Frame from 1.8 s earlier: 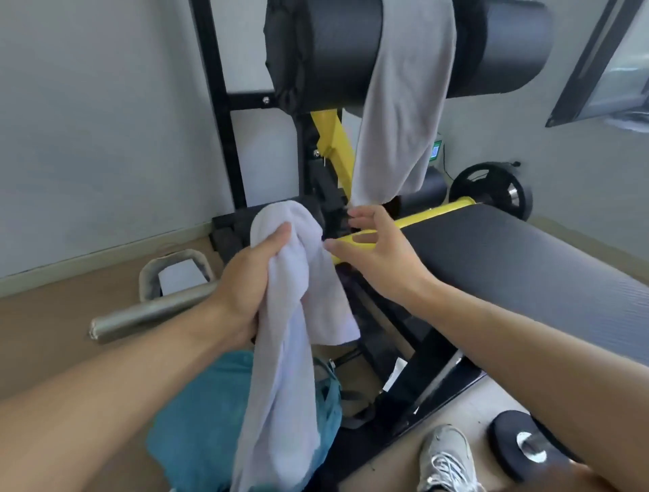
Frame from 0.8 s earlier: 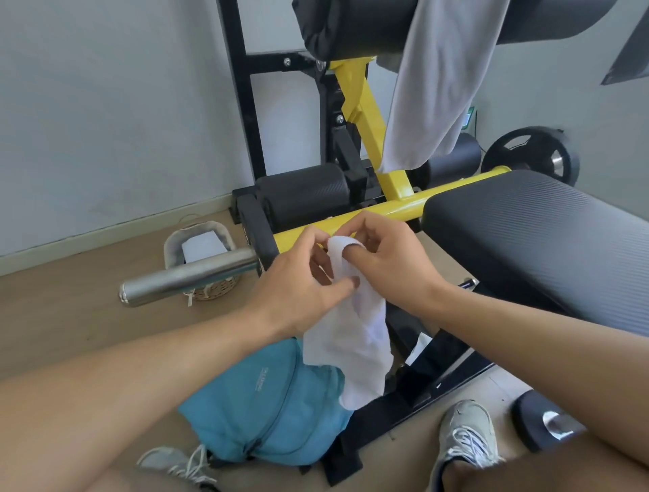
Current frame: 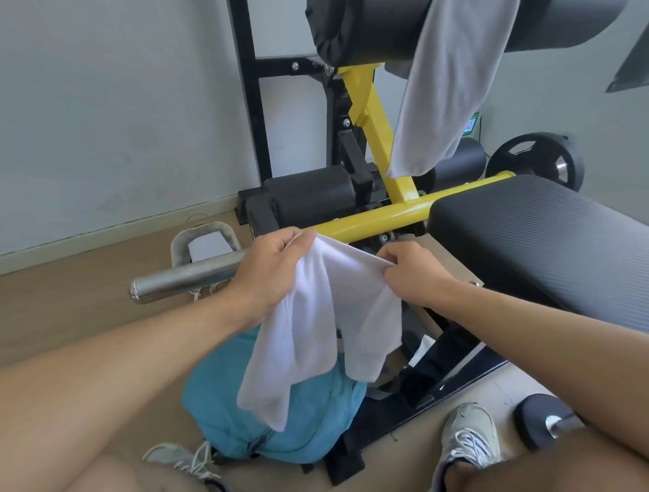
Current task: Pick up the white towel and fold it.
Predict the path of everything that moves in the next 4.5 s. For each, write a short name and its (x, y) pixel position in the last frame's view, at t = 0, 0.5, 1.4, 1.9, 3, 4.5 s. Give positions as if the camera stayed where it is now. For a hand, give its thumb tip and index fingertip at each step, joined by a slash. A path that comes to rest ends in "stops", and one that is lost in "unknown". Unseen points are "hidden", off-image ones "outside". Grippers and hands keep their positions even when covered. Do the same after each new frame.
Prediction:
white towel: (319, 309) (318, 330) (325, 318) (326, 309) (340, 339) (346, 314)
left hand: (317, 227)/(297, 264) (309, 250)/(326, 240) (337, 284)/(335, 227) (314, 266)/(316, 244) (313, 247)/(317, 238) (319, 290)/(325, 245)
right hand: (392, 271)/(374, 273) (329, 285)/(313, 292) (318, 264)/(313, 244) (338, 292)/(310, 264) (316, 288)/(331, 291) (339, 258)/(332, 257)

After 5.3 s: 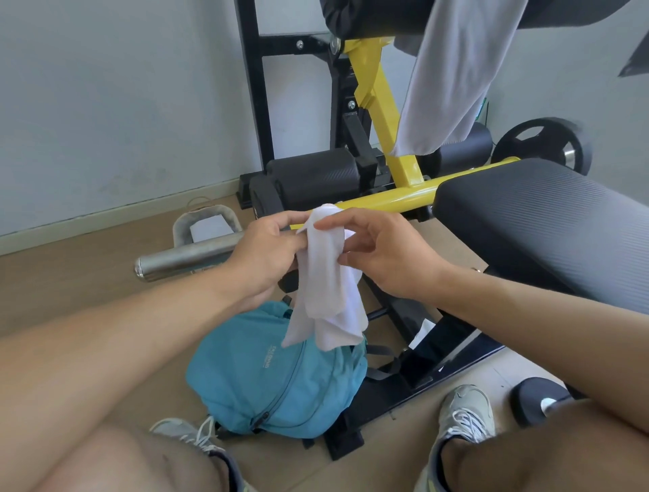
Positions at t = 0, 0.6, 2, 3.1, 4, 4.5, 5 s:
white towel: (327, 282) (322, 302) (338, 310) (324, 314) (331, 319) (314, 303) (281, 301)
left hand: (314, 236)/(324, 223) (318, 220)/(329, 225) (312, 236)/(328, 238) (321, 238)/(327, 237) (330, 258)/(330, 251) (278, 217)/(273, 222) (279, 228)/(279, 232)
right hand: (344, 256)/(318, 225) (341, 238)/(343, 247) (324, 235)/(327, 246) (324, 246)/(324, 251) (324, 249)/(335, 251) (374, 314)/(383, 302) (374, 307)/(367, 281)

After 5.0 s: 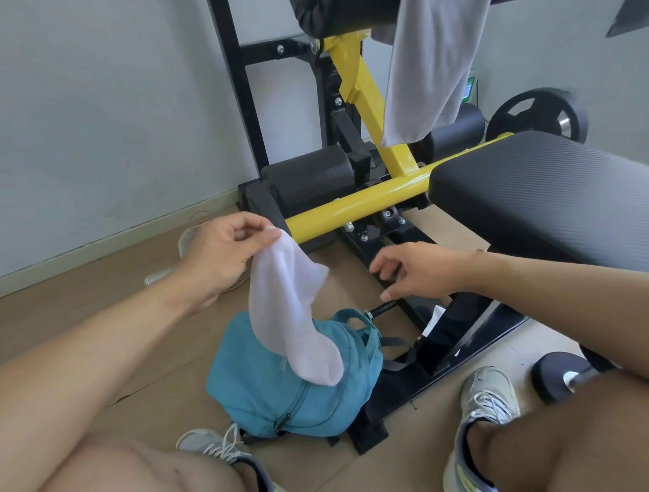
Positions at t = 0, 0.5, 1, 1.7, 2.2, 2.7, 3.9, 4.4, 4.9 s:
white towel: (287, 302) (318, 318) (298, 292) (312, 290) (325, 288) (307, 277) (318, 293) (347, 309) (329, 317)
left hand: (277, 232)/(277, 235) (321, 256)/(313, 253) (302, 205)/(296, 211) (259, 212)/(257, 224) (242, 214)/(236, 223) (211, 213)/(211, 223) (310, 217)/(298, 228) (324, 235)/(325, 243) (327, 256)/(318, 261)
right hand: (381, 299)/(371, 274) (331, 305)/(333, 290) (320, 298)/(331, 281) (349, 254)/(360, 271) (370, 253)/(395, 259) (375, 248)/(379, 245) (334, 248)/(318, 239) (325, 250)/(337, 245) (341, 288)/(341, 271)

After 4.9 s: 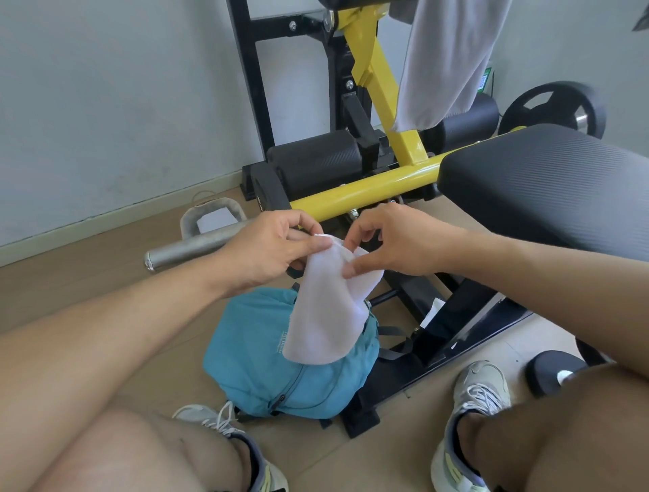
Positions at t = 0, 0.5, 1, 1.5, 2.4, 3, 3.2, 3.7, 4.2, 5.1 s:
white towel: (330, 301) (325, 293) (327, 294) (285, 317) (316, 294) (313, 286) (318, 280) (327, 284) (335, 302) (333, 313)
left hand: (331, 239)/(321, 244) (301, 234)/(288, 240) (297, 224)/(289, 235) (311, 269)/(303, 251) (308, 246)/(318, 220) (250, 258)/(250, 254) (247, 254)/(244, 263) (270, 250)/(274, 259) (316, 260)/(322, 265) (312, 260)/(323, 263)
right hand: (343, 273)/(344, 256) (357, 259)/(383, 251) (350, 254)/(355, 249) (348, 355)/(337, 340) (338, 306)/(346, 299) (389, 284)/(391, 284) (391, 253)/(386, 261) (374, 221)/(380, 231) (320, 242)/(334, 242) (318, 299)/(315, 253)

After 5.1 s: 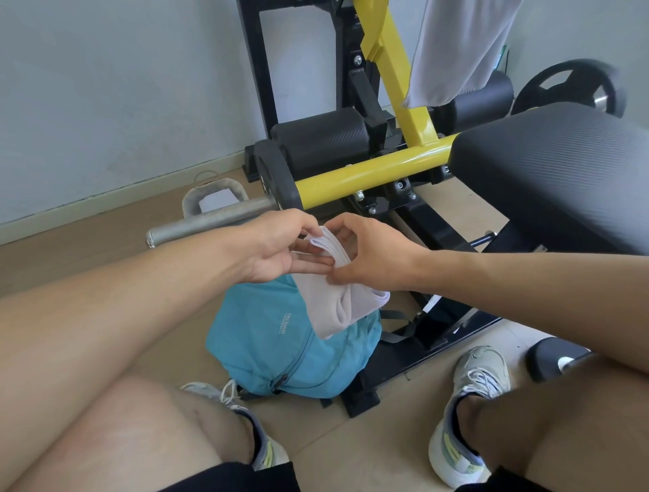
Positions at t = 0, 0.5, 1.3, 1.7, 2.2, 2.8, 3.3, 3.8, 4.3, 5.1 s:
white towel: (338, 294) (338, 283) (328, 276) (338, 272) (335, 246) (335, 224) (338, 219) (328, 246) (348, 259) (321, 217)
left hand: (317, 241)/(328, 244) (325, 268)/(317, 252) (334, 246)/(320, 232) (326, 264)/(332, 253) (318, 245)/(329, 233) (323, 234)/(324, 219) (306, 222)/(328, 214) (305, 242)/(329, 239) (348, 252)/(342, 223) (313, 180)/(321, 204)
right hand: (323, 279)/(320, 233) (340, 261)/(320, 216) (350, 274)/(350, 248) (361, 270)/(348, 243) (360, 231)/(350, 226) (357, 228)/(346, 213) (381, 214)/(353, 214) (348, 292)/(335, 212) (343, 280)/(345, 249) (329, 257)/(329, 193)

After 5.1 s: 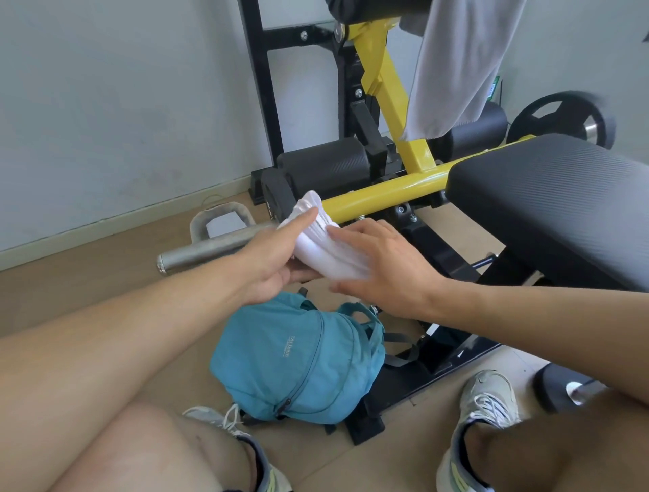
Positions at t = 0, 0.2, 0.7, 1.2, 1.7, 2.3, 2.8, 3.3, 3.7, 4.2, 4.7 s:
white towel: (324, 243) (334, 268) (346, 287) (345, 285) (342, 296) (345, 318) (357, 293) (344, 281) (354, 278) (348, 282) (335, 279)
left hand: (317, 210)/(325, 231) (325, 235)/(322, 236) (325, 253)/(327, 258) (332, 279)/(338, 268) (325, 293)/(341, 275) (348, 294)/(351, 287) (337, 268)/(318, 270) (345, 249)/(350, 262) (329, 255)/(340, 268) (333, 248)/(350, 265) (341, 234)/(345, 256)
right hand: (332, 283)/(332, 221) (333, 256)/(332, 236) (341, 255)/(337, 236) (349, 273)/(340, 240) (363, 259)/(348, 225) (349, 288)/(348, 277) (347, 284)/(355, 269) (332, 266)/(346, 253) (359, 254)/(365, 230) (343, 255)/(344, 236) (340, 261)/(319, 242)

